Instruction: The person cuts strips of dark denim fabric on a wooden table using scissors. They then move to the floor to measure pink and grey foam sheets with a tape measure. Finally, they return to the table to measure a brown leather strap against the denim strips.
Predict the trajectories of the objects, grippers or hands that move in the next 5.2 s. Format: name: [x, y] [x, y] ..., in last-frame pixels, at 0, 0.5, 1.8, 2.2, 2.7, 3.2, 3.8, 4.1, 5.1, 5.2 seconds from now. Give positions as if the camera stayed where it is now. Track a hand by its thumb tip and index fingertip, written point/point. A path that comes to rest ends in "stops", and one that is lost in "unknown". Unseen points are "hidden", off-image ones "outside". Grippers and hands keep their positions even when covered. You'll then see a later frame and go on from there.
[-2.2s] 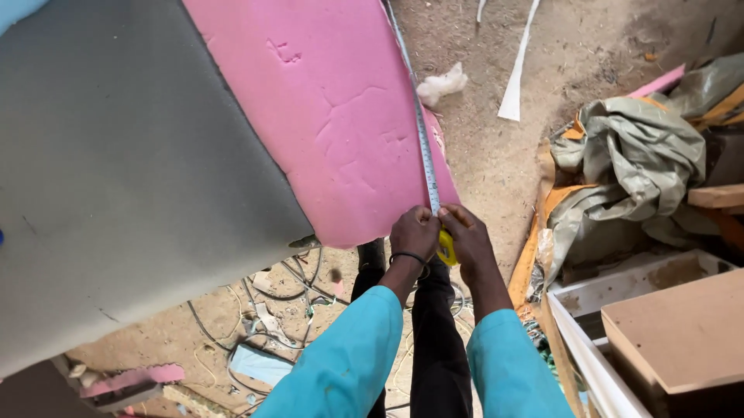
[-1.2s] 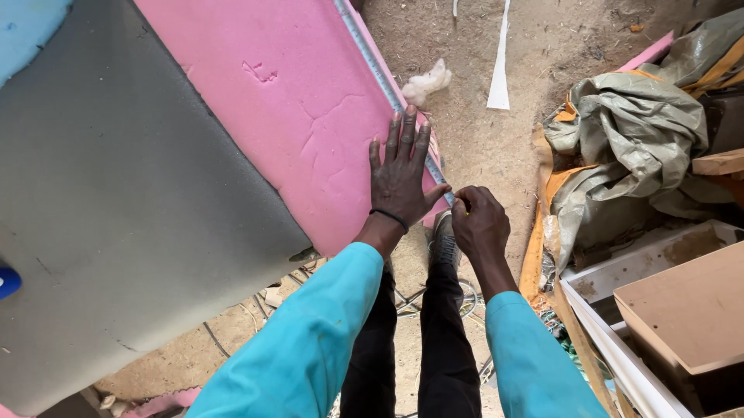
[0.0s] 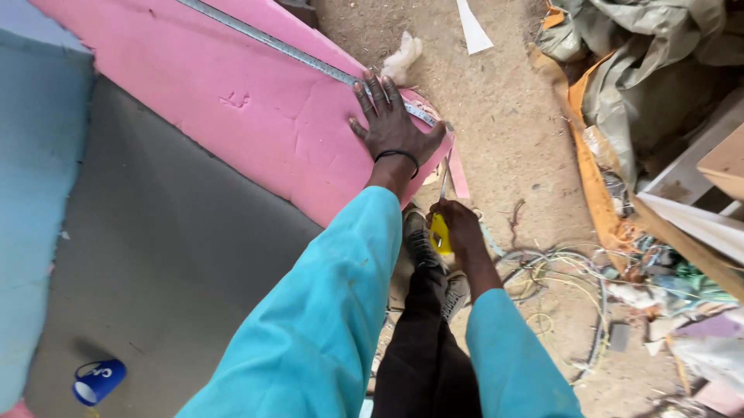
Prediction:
yellow tape measure: [439, 233] [364, 271] [322, 302] [309, 312] outside [238, 403] outside outside outside outside
left hand: [447, 125]/[383, 76] [445, 145]/[392, 75] [345, 266]/[324, 215] [341, 257]/[323, 209] [353, 234]/[330, 196] unknown
right hand: [441, 197]/[432, 213] [376, 242]/[366, 250] [340, 268]/[337, 268] [317, 300]/[313, 298] [257, 398]/[244, 403] [244, 402]/[234, 405] [240, 404]/[234, 402] [236, 414]/[230, 412] outside outside

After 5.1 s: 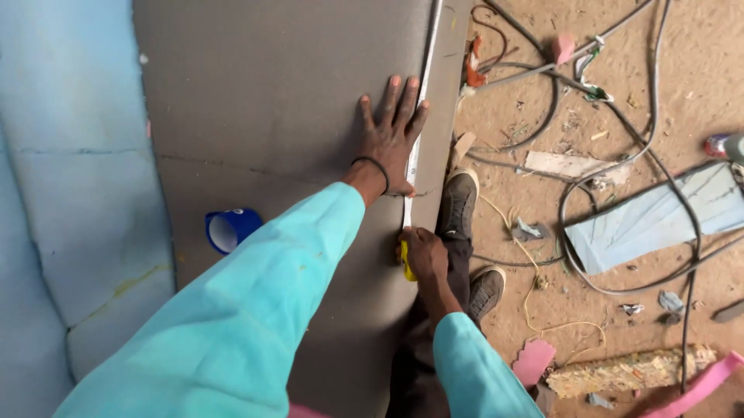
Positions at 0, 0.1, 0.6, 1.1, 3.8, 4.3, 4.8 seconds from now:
yellow tape measure: [407, 258] [410, 255] [407, 257] [406, 255] [364, 179] [486, 193] [447, 198]
left hand: [412, 190]/[431, 96] [413, 191]/[432, 97] [415, 193]/[433, 97] [414, 191]/[431, 95] [232, 158]/[240, 153] [291, 174]/[250, 160] [299, 151]/[253, 148]

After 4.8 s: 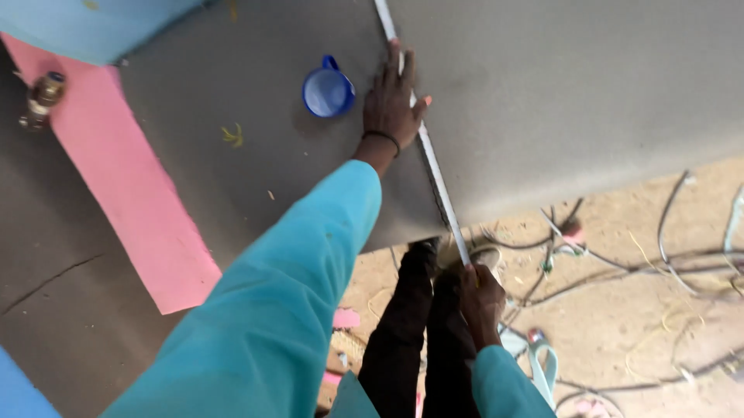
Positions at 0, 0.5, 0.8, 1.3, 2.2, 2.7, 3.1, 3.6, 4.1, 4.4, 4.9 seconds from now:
yellow tape measure: [467, 269] [463, 263] [457, 259] [455, 250] [556, 362] outside outside hidden hidden hidden hidden
left hand: [428, 99]/[410, 50] [429, 114]/[410, 57] [423, 116]/[409, 60] [423, 118]/[408, 59] [466, 147]/[456, 131] outside outside unknown
right hand: [472, 267]/[465, 275] [462, 255]/[457, 267] [457, 254]/[453, 267] [456, 242]/[450, 253] [543, 349]/[538, 352] outside outside unknown

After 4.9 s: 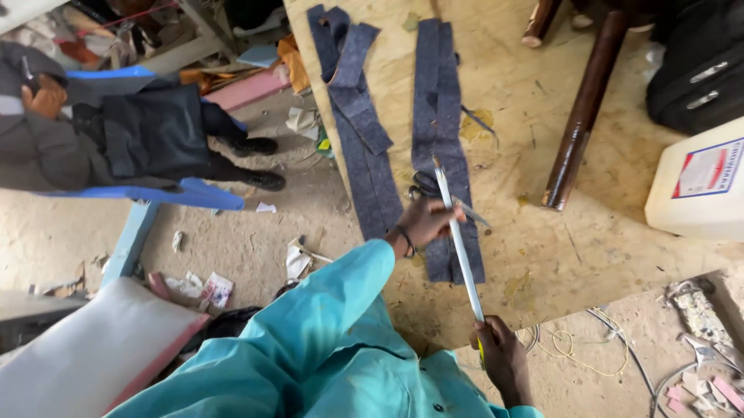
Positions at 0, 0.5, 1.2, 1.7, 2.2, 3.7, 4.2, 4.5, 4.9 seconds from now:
yellow tape measure: [481, 346] [451, 302] [380, 243] [384, 183] [364, 109] [345, 51] [393, 127] [380, 115] [369, 106]
denim strip with brown backing: [366, 139] [366, 139] [388, 180] [457, 154] [440, 172] [477, 147] [449, 194] [491, 216] [447, 178]
left hand: [459, 208]/[462, 220] [388, 132]/[383, 129] [379, 150]/[382, 139] [420, 96]/[416, 111] [385, 68]/[380, 78] outside outside outside [349, 50]/[384, 51]
right hand: [479, 324]/[476, 338] [459, 285]/[448, 286] [391, 219]/[389, 223] [404, 155]/[400, 154] [387, 80]/[383, 85] [368, 17]/[373, 20] [431, 95]/[429, 89] unknown

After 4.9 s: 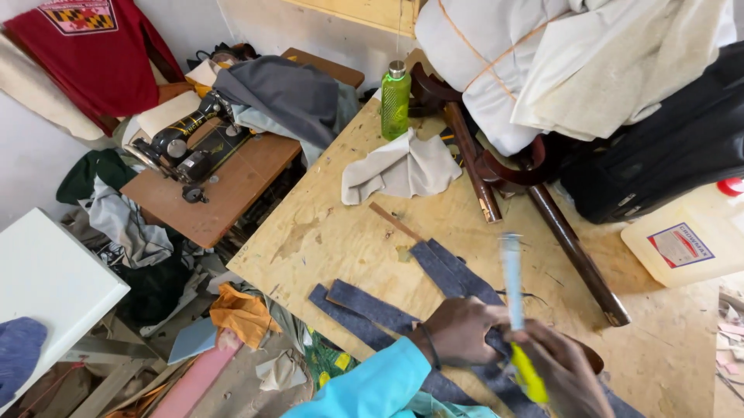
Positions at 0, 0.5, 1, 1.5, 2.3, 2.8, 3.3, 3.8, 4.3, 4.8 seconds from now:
yellow tape measure: [529, 374] [602, 398] [596, 347] [435, 348] [413, 344] [418, 338] [392, 336] [389, 361] [456, 388] [452, 345]
denim strip with brown backing: [502, 343] [476, 334] [470, 315] [407, 287] [388, 278] [389, 276] [368, 261] [351, 278] [374, 265] [371, 241]
left hand: [495, 346]/[520, 326] [399, 324]/[371, 308] [372, 291]/[347, 285] [394, 287]/[400, 278] [352, 256]/[372, 258] [345, 256]/[367, 250] [345, 216]/[347, 213] [310, 137]/[318, 132] [282, 101]/[299, 103] [327, 106]/[329, 109]
right hand: [515, 338]/[499, 332] [589, 355]/[577, 363] [592, 342]/[592, 336] [416, 322]/[413, 337] [409, 317]/[407, 331] [403, 308]/[398, 324] [384, 311]/[391, 274] [372, 338]/[362, 322] [437, 364]/[451, 338] [437, 337]/[446, 294]

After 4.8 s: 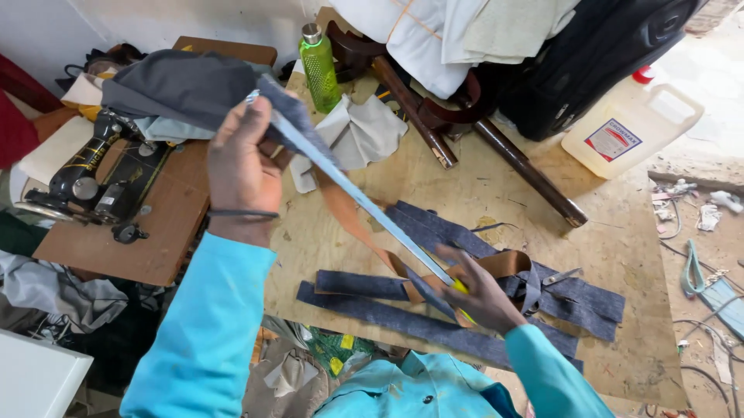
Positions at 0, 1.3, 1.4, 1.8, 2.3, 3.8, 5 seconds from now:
yellow tape measure: [463, 300] [453, 270] [455, 282] [506, 340] [599, 338] [559, 349] [637, 351]
denim strip with brown backing: [355, 226] [422, 198] [403, 200] [374, 239] [421, 265] [504, 290] [522, 309]
left hand: [262, 95]/[264, 98] [398, 164]/[400, 159] [376, 163]/[377, 163] [237, 126]/[251, 120] [209, 164]/[220, 168] [531, 340]/[528, 342] [495, 267]/[493, 269]
right hand: [441, 295]/[437, 252] [420, 251]/[404, 225] [411, 265]/[403, 251] [468, 336]/[461, 302] [577, 346]/[563, 327] [541, 348]/[549, 356] [592, 342]/[584, 335]

